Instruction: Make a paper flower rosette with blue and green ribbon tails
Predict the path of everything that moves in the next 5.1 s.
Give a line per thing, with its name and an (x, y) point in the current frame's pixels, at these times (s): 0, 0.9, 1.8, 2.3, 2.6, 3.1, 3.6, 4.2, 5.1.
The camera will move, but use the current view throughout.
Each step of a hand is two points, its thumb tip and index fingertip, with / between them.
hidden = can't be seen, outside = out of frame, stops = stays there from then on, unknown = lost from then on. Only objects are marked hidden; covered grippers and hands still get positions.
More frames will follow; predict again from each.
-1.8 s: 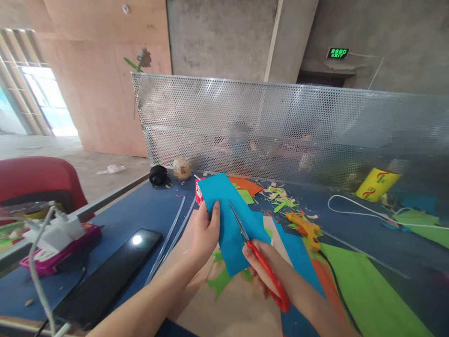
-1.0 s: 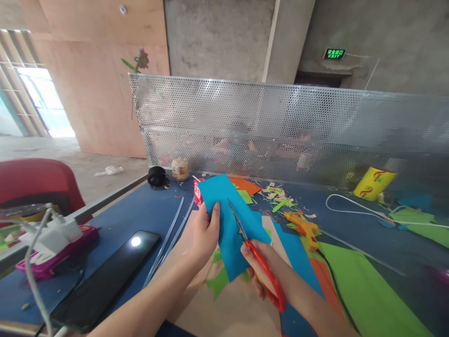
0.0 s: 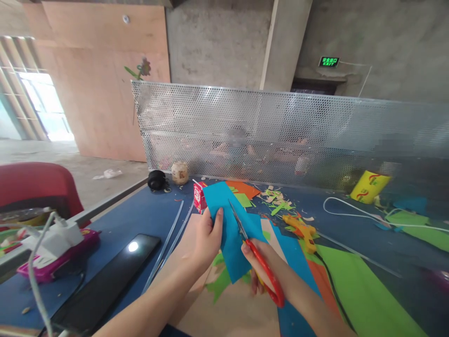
blue paper strip: (229, 236) (231, 241) (232, 244) (232, 246) (232, 247) (231, 246) (231, 246) (232, 247) (234, 251)
right hand: (234, 245)/(243, 258) (238, 240)/(246, 256) (236, 252)/(249, 264) (236, 251)/(248, 264) (234, 252)/(248, 262) (233, 252)/(247, 261) (235, 251)/(250, 259) (236, 249)/(253, 259) (239, 243)/(256, 257)

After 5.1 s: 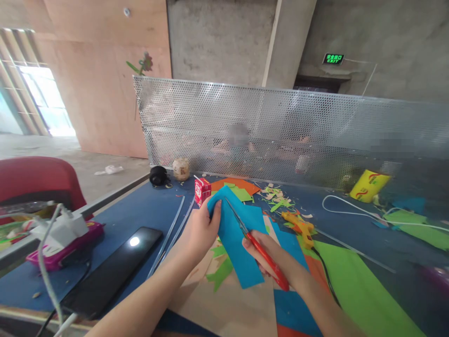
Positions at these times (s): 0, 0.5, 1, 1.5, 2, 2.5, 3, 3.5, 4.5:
red and yellow scissors: (253, 242) (251, 240) (249, 237) (248, 236) (248, 235) (249, 233) (269, 231) (261, 246) (260, 261)
blue paper strip: (234, 243) (233, 243) (233, 244) (232, 244) (234, 243) (237, 246) (235, 248) (219, 269) (176, 326)
large blue paper sheet: (252, 217) (251, 217) (251, 215) (249, 211) (251, 212) (254, 212) (249, 220) (249, 231) (249, 231)
left hand: (220, 202)/(222, 204) (220, 203)/(221, 191) (221, 202)/(219, 188) (222, 205)/(221, 191) (222, 206)/(215, 186) stops
right hand: (239, 236)/(255, 250) (237, 236)/(252, 249) (234, 234)/(252, 244) (234, 233)/(250, 243) (233, 235)/(250, 243) (236, 232)/(249, 242) (258, 228)/(266, 240) (263, 254)/(261, 239) (270, 273)/(264, 253)

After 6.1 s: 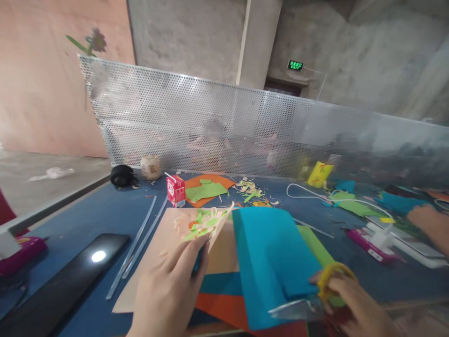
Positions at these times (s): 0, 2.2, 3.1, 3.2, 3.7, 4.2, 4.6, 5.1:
blue paper strip: (199, 259) hidden (248, 270) (247, 271) (244, 276) (246, 280) (245, 278) (239, 266)
green and peach paper flower with green tails: (208, 223) (216, 234) (231, 223) (232, 222) (232, 226) (231, 211) (224, 215) (221, 208)
large peach paper sheet: (172, 251) (195, 245) stops
left hand: (206, 251)/(207, 241) (261, 310)/(264, 318) (237, 268)/(252, 254) (234, 269)/(249, 258) (235, 268)/(244, 264) (241, 278)/(250, 277) (243, 267)/(251, 268) (236, 235)/(237, 232)

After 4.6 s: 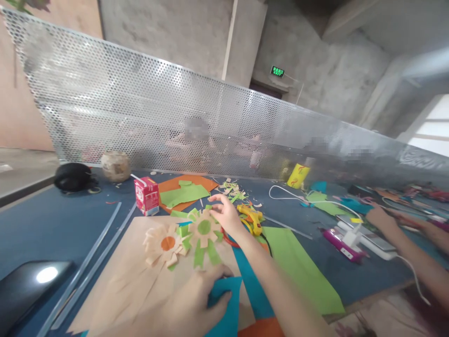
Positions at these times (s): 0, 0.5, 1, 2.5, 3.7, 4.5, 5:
red and yellow scissors: (232, 238) (232, 238) (232, 238) (236, 210) (235, 226) (233, 222) (232, 222)
blue paper strip: (227, 305) (221, 291) (219, 275) (226, 266) (202, 231) (193, 226) (180, 223)
left hand: (226, 292)/(234, 290) (218, 252)/(219, 246) (210, 236)/(198, 235) (219, 265)/(205, 281) (195, 227)/(187, 230) (195, 228)/(187, 234) (198, 228)/(192, 232)
right hand: (211, 212)/(212, 200) (215, 212)/(211, 217) (215, 269)/(222, 265) (241, 221)/(242, 207) (228, 243)/(228, 230) (221, 237)/(228, 222) (220, 238)/(227, 221)

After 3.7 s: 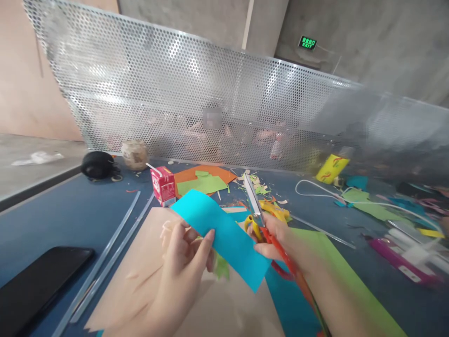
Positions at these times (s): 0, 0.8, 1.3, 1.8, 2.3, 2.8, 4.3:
red and yellow scissors: (264, 230) (260, 225) (259, 224) (260, 223) (276, 210) (268, 209) (269, 232)
blue paper strip: (223, 234) (212, 226) (197, 222) (195, 216) (248, 272) (242, 275) (176, 210)
left hand: (215, 229)/(205, 231) (214, 231)/(205, 236) (218, 230)/(211, 233) (214, 227)/(209, 230) (228, 274)/(253, 263) (227, 265)/(248, 245) (187, 214)/(186, 221)
right hand: (254, 250)/(253, 233) (245, 242)/(254, 224) (245, 243)/(251, 222) (255, 241)/(253, 223) (254, 217)/(268, 213) (248, 221)/(262, 211) (261, 221)/(269, 234)

